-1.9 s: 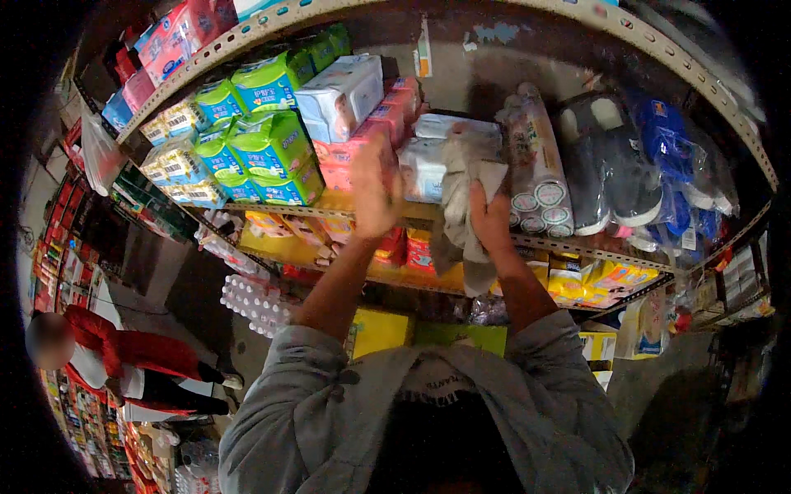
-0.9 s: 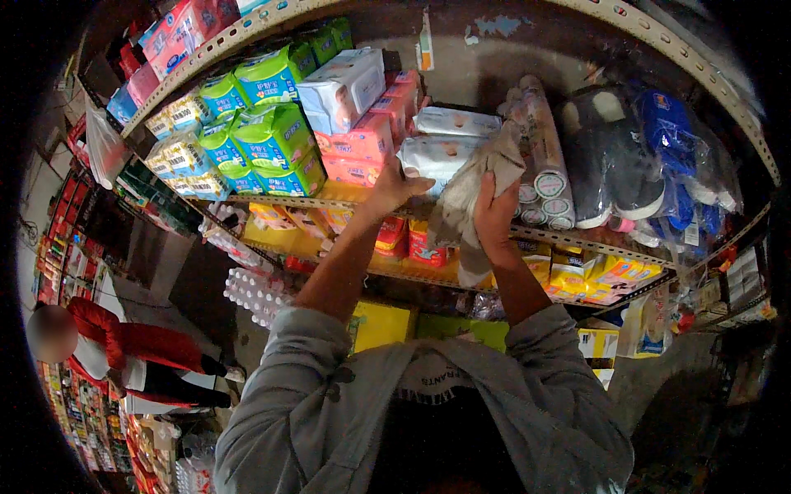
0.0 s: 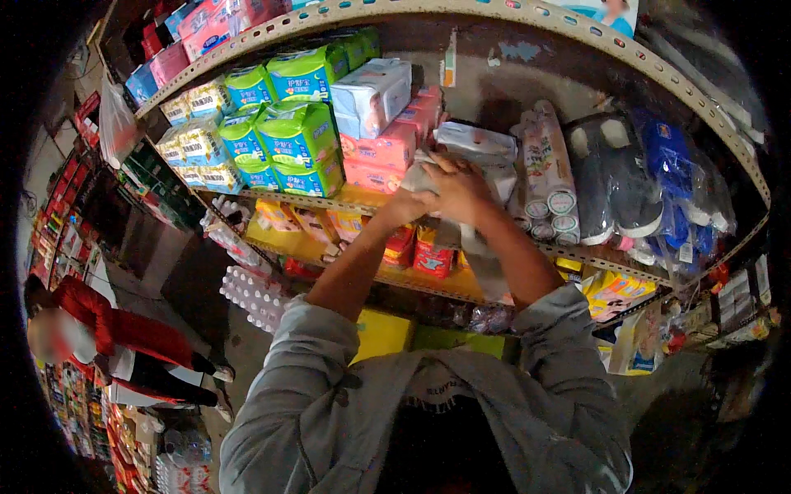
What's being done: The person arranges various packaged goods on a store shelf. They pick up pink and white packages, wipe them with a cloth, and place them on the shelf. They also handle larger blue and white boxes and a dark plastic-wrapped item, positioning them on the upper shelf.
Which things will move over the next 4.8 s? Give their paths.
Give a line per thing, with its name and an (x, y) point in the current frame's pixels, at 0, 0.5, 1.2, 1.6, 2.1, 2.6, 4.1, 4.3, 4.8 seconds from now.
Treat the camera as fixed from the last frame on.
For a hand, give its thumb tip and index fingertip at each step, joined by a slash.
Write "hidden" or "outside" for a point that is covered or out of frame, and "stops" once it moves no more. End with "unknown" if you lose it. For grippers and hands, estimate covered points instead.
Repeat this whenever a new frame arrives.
grey cleaning cloth: (476, 228) (483, 232) (479, 236) (491, 232) (494, 222) (434, 302) (474, 184) (483, 187) (487, 174)
pale blue baby wipes pack: (455, 180) (451, 181) (460, 175) (458, 154) (448, 134) (428, 181) (347, 198) stops
left hand: (447, 207)/(438, 170) (449, 207)/(433, 165) (448, 192)/(431, 156) (439, 162)/(432, 147) (385, 159)/(423, 143) (353, 204)/(377, 188) (335, 214)/(308, 197) stops
right hand: (433, 176)/(437, 150) (478, 160)/(482, 160) (497, 179)/(501, 176) (495, 156)/(503, 136) (519, 170)/(515, 153) (473, 196)/(434, 186) (447, 154)/(456, 134) (467, 148)/(482, 134) (501, 146)/(494, 124)

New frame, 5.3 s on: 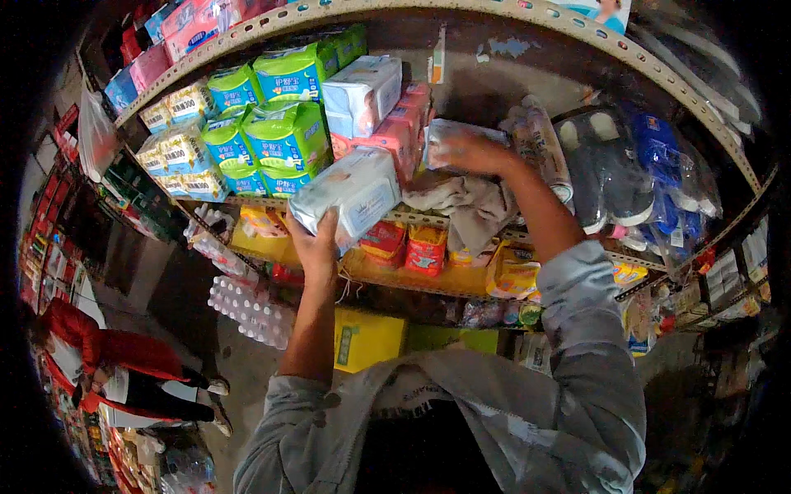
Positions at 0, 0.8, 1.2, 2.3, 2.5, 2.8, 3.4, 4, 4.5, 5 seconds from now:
pale blue baby wipes pack: (465, 143) (456, 149) (456, 102) (402, 87) (401, 111) (364, 93) (384, 56) (347, 59) (339, 55) (345, 57)
left hand: (331, 212)/(301, 195) (330, 216)/(300, 200) (326, 215)/(301, 199) (342, 216)/(303, 198) (345, 218)/(303, 197) (347, 220)/(305, 195) (350, 223)/(309, 195) (350, 224)/(303, 194) (349, 224)/(308, 196) (340, 223)/(310, 197)
right hand: (440, 169)/(436, 149) (441, 159)/(438, 111) (438, 98)/(465, 52) (427, 107)/(385, 53) (429, 123)/(382, 74) (400, 100)/(349, 74) (403, 80)/(413, 32) (382, 77)/(366, 29) (353, 62)/(368, 29) (365, 78)/(373, 44)

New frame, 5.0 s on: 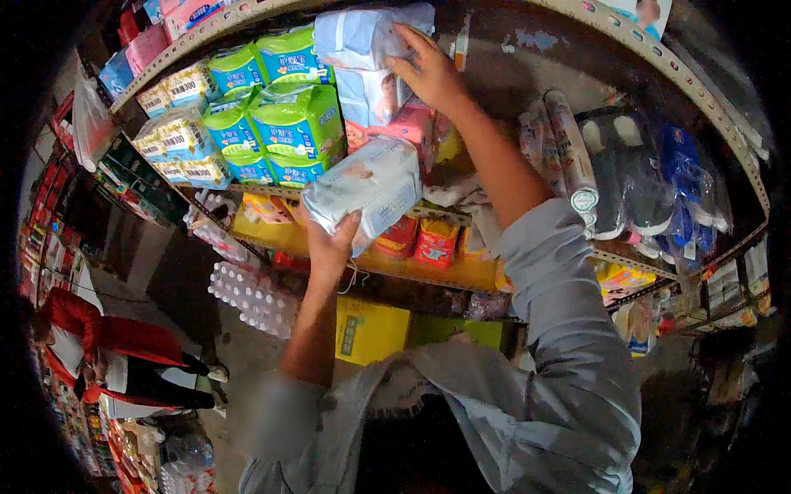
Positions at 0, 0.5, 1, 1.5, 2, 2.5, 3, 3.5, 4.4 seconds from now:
grey cleaning cloth: (467, 198) (491, 214) (450, 164) (487, 133) (481, 153) (490, 174) (473, 159) (467, 183) (469, 144)
right hand: (389, 61)/(400, 25) (474, 192)/(465, 168) (460, 157)/(461, 147) (485, 143)/(491, 138) (495, 152)/(501, 149) (496, 161)/(499, 159) (482, 154)/(485, 155) (466, 160)/(465, 155) (490, 150)/(491, 141)

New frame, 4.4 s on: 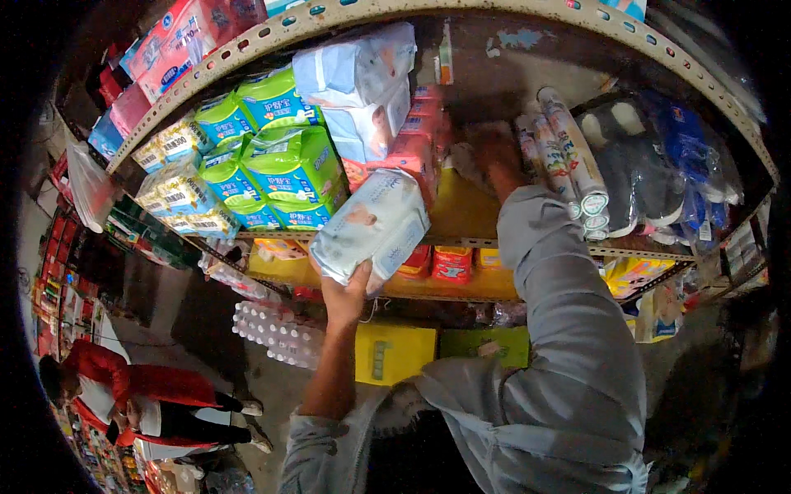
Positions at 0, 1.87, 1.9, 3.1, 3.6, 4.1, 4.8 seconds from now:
grey cleaning cloth: (472, 156) (537, 289) (539, 292) (595, 240) stops
pale blue baby wipes pack: (372, 228) (373, 230) (375, 229) (504, 139) (493, 156) (490, 155) (498, 149)
left hand: (368, 264)/(332, 237) (346, 235)/(337, 216) (346, 235)/(337, 217) (484, 135)/(450, 104) (475, 174)/(477, 129) (475, 173)/(485, 127) (489, 169)/(494, 120)
right hand: (494, 159)/(494, 149) (546, 264)/(535, 248) (550, 262)/(539, 246) (607, 181)/(615, 165) (603, 188)/(616, 174) (600, 194)/(611, 180) (610, 199)/(621, 182)

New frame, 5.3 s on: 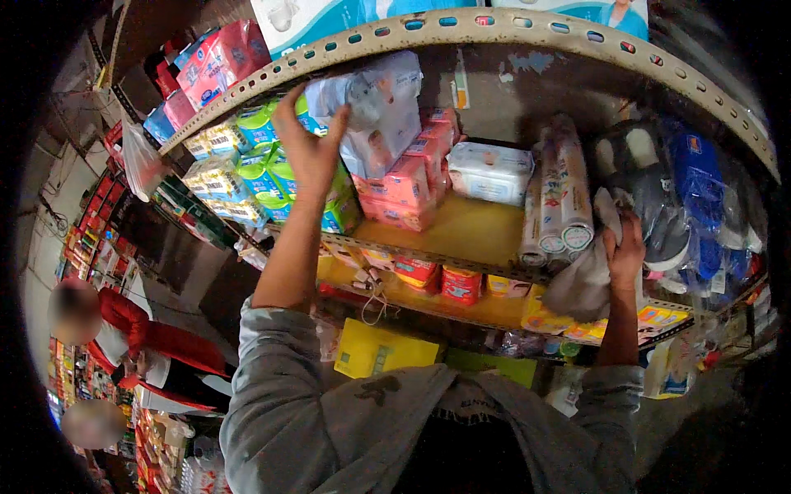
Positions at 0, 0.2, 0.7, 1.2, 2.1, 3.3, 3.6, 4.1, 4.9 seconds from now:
pale blue baby wipes pack: (365, 91) (369, 88) (371, 88) (424, 146) (478, 186) (481, 208) (483, 201) (486, 197) (484, 204)
left hand: (353, 109)/(313, 84) (361, 98)/(323, 77) (365, 97)/(318, 72) (408, 180)/(349, 115) (443, 211)/(476, 203) (457, 206)/(445, 180) (456, 218)/(458, 184) (486, 225)/(494, 185) (489, 183)/(479, 143)

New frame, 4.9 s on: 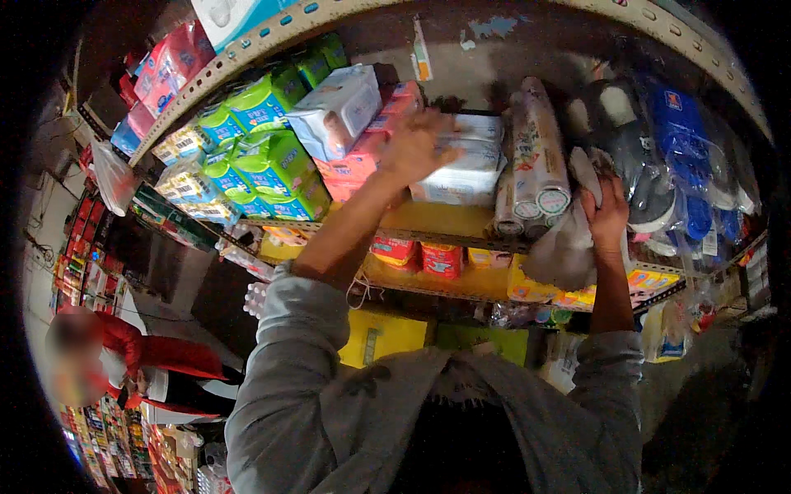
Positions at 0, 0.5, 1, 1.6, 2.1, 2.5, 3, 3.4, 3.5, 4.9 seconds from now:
grey cleaning cloth: (565, 240) (568, 239) (564, 240) (565, 241) (566, 240) (566, 241) (564, 242) (564, 242) (564, 242) (441, 237)
pale blue baby wipes pack: (335, 111) (346, 110) (384, 86) (465, 115) (453, 116) (451, 116) (457, 118) (459, 118) (460, 119) (453, 118)
left hand: (457, 152)/(444, 112) (365, 95)/(352, 86) (391, 95)/(388, 42) (454, 132)/(479, 82) (443, 130)/(468, 87) (456, 62)/(449, 65) (455, 90)/(440, 80) (452, 107)/(441, 86) (455, 114)/(445, 88) (400, 163)/(363, 130)
right hand: (586, 186)/(598, 170) (585, 188)/(600, 169) (580, 189)/(596, 171) (586, 191)/(597, 171) (585, 192)/(597, 173) (584, 188)/(599, 171) (581, 185)/(596, 167) (580, 184)/(596, 169) (580, 184)/(596, 168) (425, 220)/(440, 206)

